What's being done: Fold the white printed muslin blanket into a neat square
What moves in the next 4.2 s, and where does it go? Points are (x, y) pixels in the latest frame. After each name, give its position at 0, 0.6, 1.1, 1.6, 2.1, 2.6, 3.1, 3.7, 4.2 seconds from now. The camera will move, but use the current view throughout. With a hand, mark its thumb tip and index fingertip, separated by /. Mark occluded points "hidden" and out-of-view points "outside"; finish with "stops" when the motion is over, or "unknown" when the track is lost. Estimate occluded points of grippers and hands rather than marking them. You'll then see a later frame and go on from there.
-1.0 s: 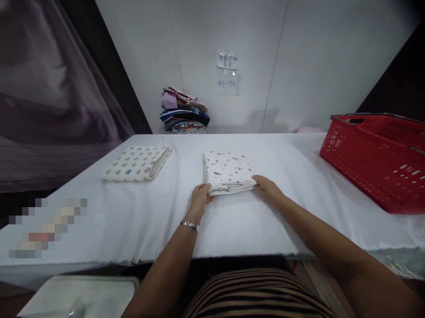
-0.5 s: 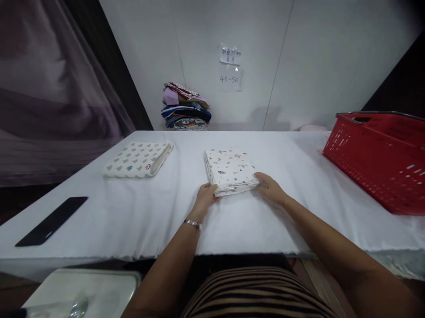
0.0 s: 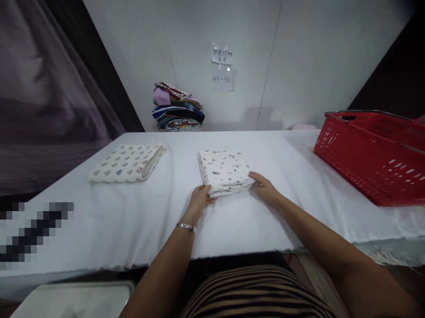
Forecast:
left hand: (212, 186)/(210, 186) (210, 186)/(209, 185) (212, 187)/(204, 184) (216, 191)/(206, 186) (218, 191)/(206, 187) (219, 194)/(210, 190) (220, 197)/(213, 190) (220, 201)/(217, 193) (196, 160)/(198, 162)
right hand: (255, 187)/(247, 176) (253, 182)/(250, 174) (256, 182)/(253, 173) (258, 181)/(254, 175) (258, 182)/(253, 175) (248, 182)/(242, 168) (222, 177)/(220, 166) unknown

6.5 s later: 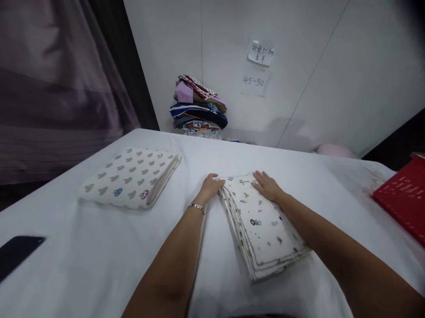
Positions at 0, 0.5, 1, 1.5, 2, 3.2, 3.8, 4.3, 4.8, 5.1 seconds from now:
left hand: (225, 181)/(219, 176) (227, 180)/(220, 177) (226, 182)/(223, 176) (227, 185)/(223, 176) (227, 184)/(226, 181) (227, 182)/(224, 182) (226, 184)/(224, 181) (224, 186)/(226, 177) (225, 183)/(226, 180) (224, 183)/(226, 181)
right hand: (254, 184)/(253, 175) (240, 193)/(241, 196) (232, 204)/(236, 202) (230, 196)/(235, 198) (231, 191)/(232, 196) (223, 199)/(230, 194) (231, 198)/(230, 193) (226, 190)/(230, 191) (229, 202)/(227, 199) (241, 232)/(237, 220)

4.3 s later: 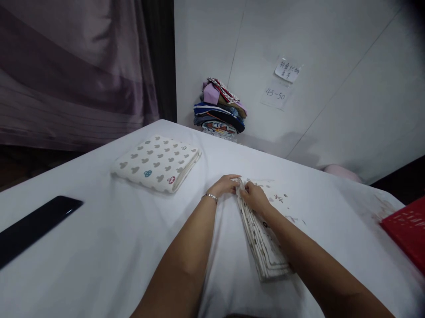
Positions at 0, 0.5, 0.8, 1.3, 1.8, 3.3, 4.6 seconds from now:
left hand: (241, 186)/(243, 178) (241, 183)/(242, 181) (240, 183)/(242, 181) (240, 183)/(242, 181) (237, 186)/(236, 184) (243, 200)/(242, 211) (241, 202)/(239, 209)
right hand: (242, 190)/(244, 191) (244, 201)/(242, 198) (256, 231)/(251, 219) (246, 212)/(249, 205) (253, 211)/(249, 197) (246, 211)/(243, 203) (293, 216)/(294, 208)

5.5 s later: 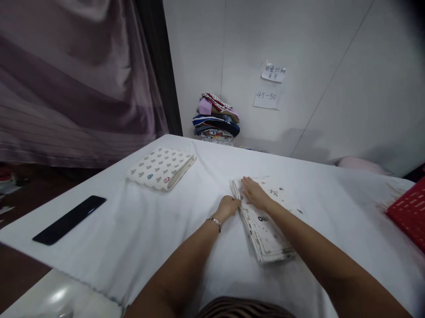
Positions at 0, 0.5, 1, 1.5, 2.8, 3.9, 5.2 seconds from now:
white muslin blanket with small animal print: (266, 214) (268, 213) (268, 209) (265, 212) (273, 217) (263, 216) (256, 217)
left hand: (239, 202)/(237, 209) (236, 201)/(236, 208) (238, 198)/(235, 206) (240, 193)/(234, 195) (238, 195)/(238, 190) (230, 230)/(237, 235) (231, 213)/(230, 216)
right hand: (241, 191)/(239, 182) (234, 191)/(232, 184) (242, 261)/(243, 236) (290, 211)/(292, 199) (283, 186)/(271, 176) (304, 256)/(291, 245) (231, 185)/(231, 188)

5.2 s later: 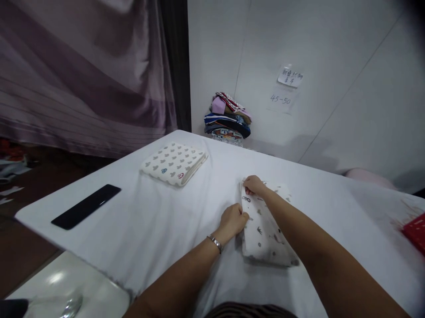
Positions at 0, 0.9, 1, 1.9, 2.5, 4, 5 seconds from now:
left hand: (244, 214)/(243, 217) (244, 213)/(244, 212) (244, 213)/(244, 214) (259, 203)/(256, 190) (259, 210)/(249, 196) (268, 209)/(258, 196) (252, 231)/(245, 241)
right hand: (243, 186)/(243, 189) (244, 189)/(239, 184) (241, 190)/(237, 184) (243, 200)/(238, 189) (274, 195)/(276, 188) (269, 224)/(270, 210) (272, 249)/(264, 237)

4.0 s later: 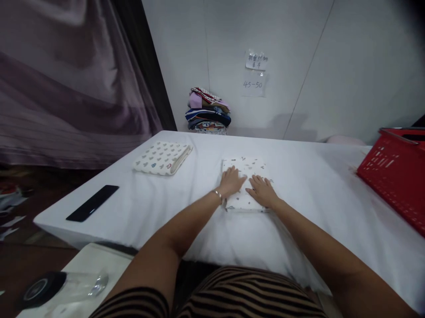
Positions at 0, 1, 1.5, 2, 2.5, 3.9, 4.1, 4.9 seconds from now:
white muslin blanket with small animal print: (247, 183) (249, 182) (248, 182) (247, 183) (250, 184) (251, 173) (250, 169) (252, 186)
left hand: (244, 176)/(237, 170) (231, 195)/(227, 203) (238, 195)/(237, 182) (240, 197)/(234, 186) (243, 214)/(245, 196) (247, 176)/(256, 171) (248, 165)/(254, 163) (229, 176)/(228, 178)
right hand: (247, 189)/(249, 179) (248, 203)/(243, 198) (263, 202)/(259, 195) (273, 196)/(271, 190) (275, 192)/(273, 186) unknown

